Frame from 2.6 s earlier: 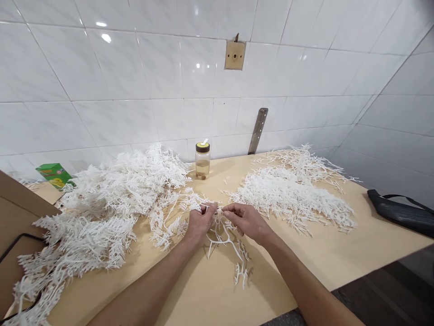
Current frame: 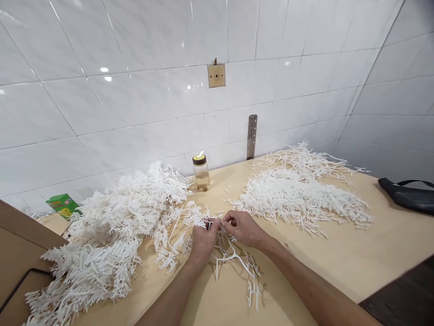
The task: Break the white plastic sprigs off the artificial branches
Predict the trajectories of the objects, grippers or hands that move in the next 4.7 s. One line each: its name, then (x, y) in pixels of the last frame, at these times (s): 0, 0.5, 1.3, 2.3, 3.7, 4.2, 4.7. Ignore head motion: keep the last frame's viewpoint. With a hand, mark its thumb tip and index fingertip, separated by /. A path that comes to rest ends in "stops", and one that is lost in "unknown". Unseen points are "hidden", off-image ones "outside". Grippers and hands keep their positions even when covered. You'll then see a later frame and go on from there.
white plastic branch, mostly stripped: (235, 254) (236, 256) hidden (234, 256) (234, 257) (234, 267) (232, 265)
right hand: (225, 224)/(226, 228) (226, 225)/(225, 230) (236, 207)/(235, 209) (228, 224)/(229, 229) (230, 217)/(231, 221) (242, 202)/(241, 205) (227, 214)/(230, 221)

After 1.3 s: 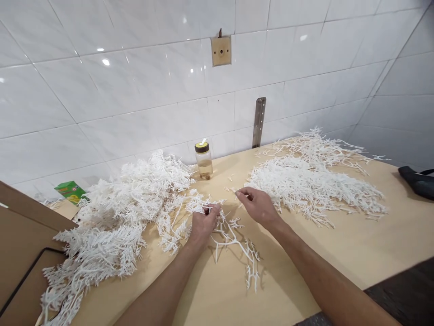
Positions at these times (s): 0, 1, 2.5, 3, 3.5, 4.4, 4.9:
white plastic branch, mostly stripped: hidden (235, 242) (235, 243) (234, 253) stops
right hand: (238, 195)/(237, 197) (229, 212)/(231, 217) (232, 205)/(232, 208) (245, 191)/(244, 193) (229, 202)/(231, 208) (228, 200)/(233, 205) (230, 200)/(231, 205)

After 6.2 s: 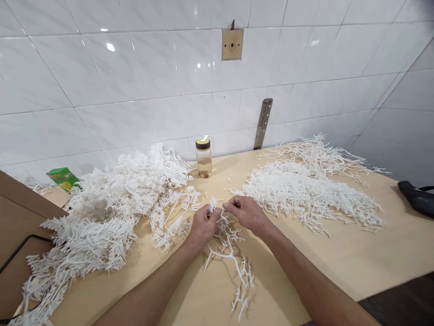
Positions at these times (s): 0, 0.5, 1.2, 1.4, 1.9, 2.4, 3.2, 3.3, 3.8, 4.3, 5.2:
white plastic branch, mostly stripped: (230, 254) (229, 254) (225, 241) (223, 245) (225, 247) (225, 247) (223, 247) (222, 249) (226, 254) (226, 249) (224, 257)
left hand: (224, 208)/(216, 219) (220, 206)/(211, 217) (212, 200)/(203, 212) (214, 201)/(207, 212) (218, 205)/(208, 216) (216, 204)/(207, 216) (221, 208)/(215, 214) (222, 209)/(215, 217) (229, 216)/(223, 220) (220, 205)/(217, 213) (223, 212)/(219, 221)
right hand: (223, 205)/(228, 214) (253, 189)/(256, 182) (235, 197)/(234, 204) (265, 182)/(273, 177) (220, 211)/(220, 214) (219, 212)/(220, 218) (248, 188)/(250, 188) (253, 188)/(259, 178) (225, 203)/(229, 209) (221, 202)/(226, 211) (224, 211)/(226, 216)

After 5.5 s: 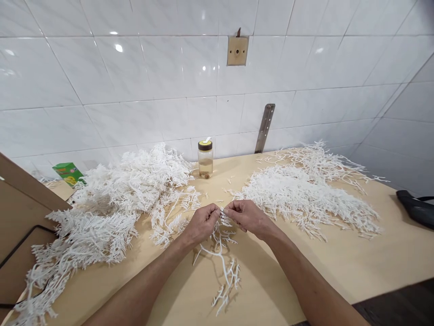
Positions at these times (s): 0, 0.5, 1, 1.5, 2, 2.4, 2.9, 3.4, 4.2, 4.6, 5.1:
white plastic branch, mostly stripped: (221, 254) (223, 260) (221, 256) (222, 258) (220, 260) (223, 264) (221, 258) (223, 257) (221, 243) (222, 245) (223, 246)
left hand: (222, 211)/(218, 220) (226, 214)/(217, 224) (220, 207)/(213, 219) (221, 210)/(218, 221) (221, 212)/(216, 223) (222, 213)/(217, 224) (219, 210)/(214, 221) (219, 208)/(214, 219) (213, 204)/(209, 214) (216, 207)/(214, 215) (218, 207)/(214, 217)
right hand: (224, 211)/(227, 218) (236, 202)/(236, 209) (239, 199)/(241, 204) (225, 213)/(222, 219) (226, 213)/(227, 219) (253, 196)/(252, 197) (222, 216)/(225, 222) (223, 213)/(226, 221) (258, 193)/(258, 195) (232, 201)/(234, 202) (221, 214)/(224, 221)

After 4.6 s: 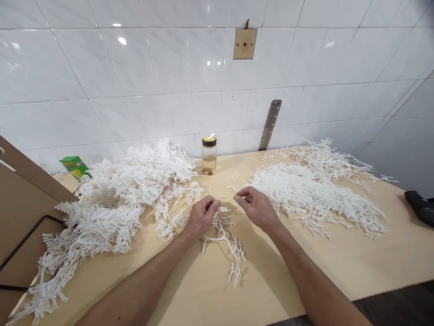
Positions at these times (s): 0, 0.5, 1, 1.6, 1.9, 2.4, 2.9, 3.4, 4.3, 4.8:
white plastic branch, mostly stripped: (225, 239) (226, 240) (226, 240) (224, 235) (225, 236) (226, 237) (222, 234) (225, 238) (315, 284) hidden
left hand: (220, 202)/(217, 210) (222, 202)/(218, 212) (221, 203)/(214, 213) (214, 198)/(209, 208) (220, 201)/(216, 211) (220, 202)/(216, 211) (215, 196)/(213, 206) (211, 189)/(211, 198) (221, 201)/(221, 211) (231, 222)/(231, 228)
right hand: (236, 196)/(237, 198) (225, 209)/(227, 216) (223, 213)/(224, 217) (222, 218)/(224, 223) (262, 188)/(263, 188) (227, 210)/(229, 217) (243, 193)/(244, 194) (210, 227)/(207, 217) (279, 269)/(276, 266) unknown

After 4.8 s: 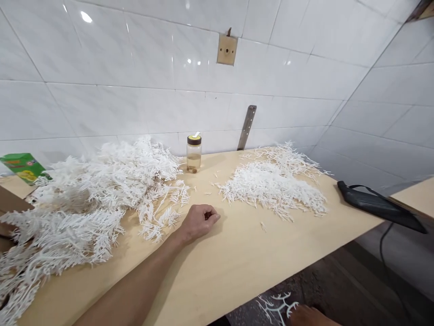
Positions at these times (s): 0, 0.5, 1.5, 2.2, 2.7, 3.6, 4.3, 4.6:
white plastic branch with leafy sprigs: (161, 208) (161, 208) (166, 208) (191, 197) (201, 188) (199, 187) (181, 197) (170, 213)
left hand: (218, 216)/(217, 222) (218, 216)/(217, 223) (168, 194)/(171, 186) (183, 182)/(188, 172) (203, 197)/(195, 182) (177, 193)/(176, 201) (150, 200)/(150, 202) (192, 213)/(193, 209)

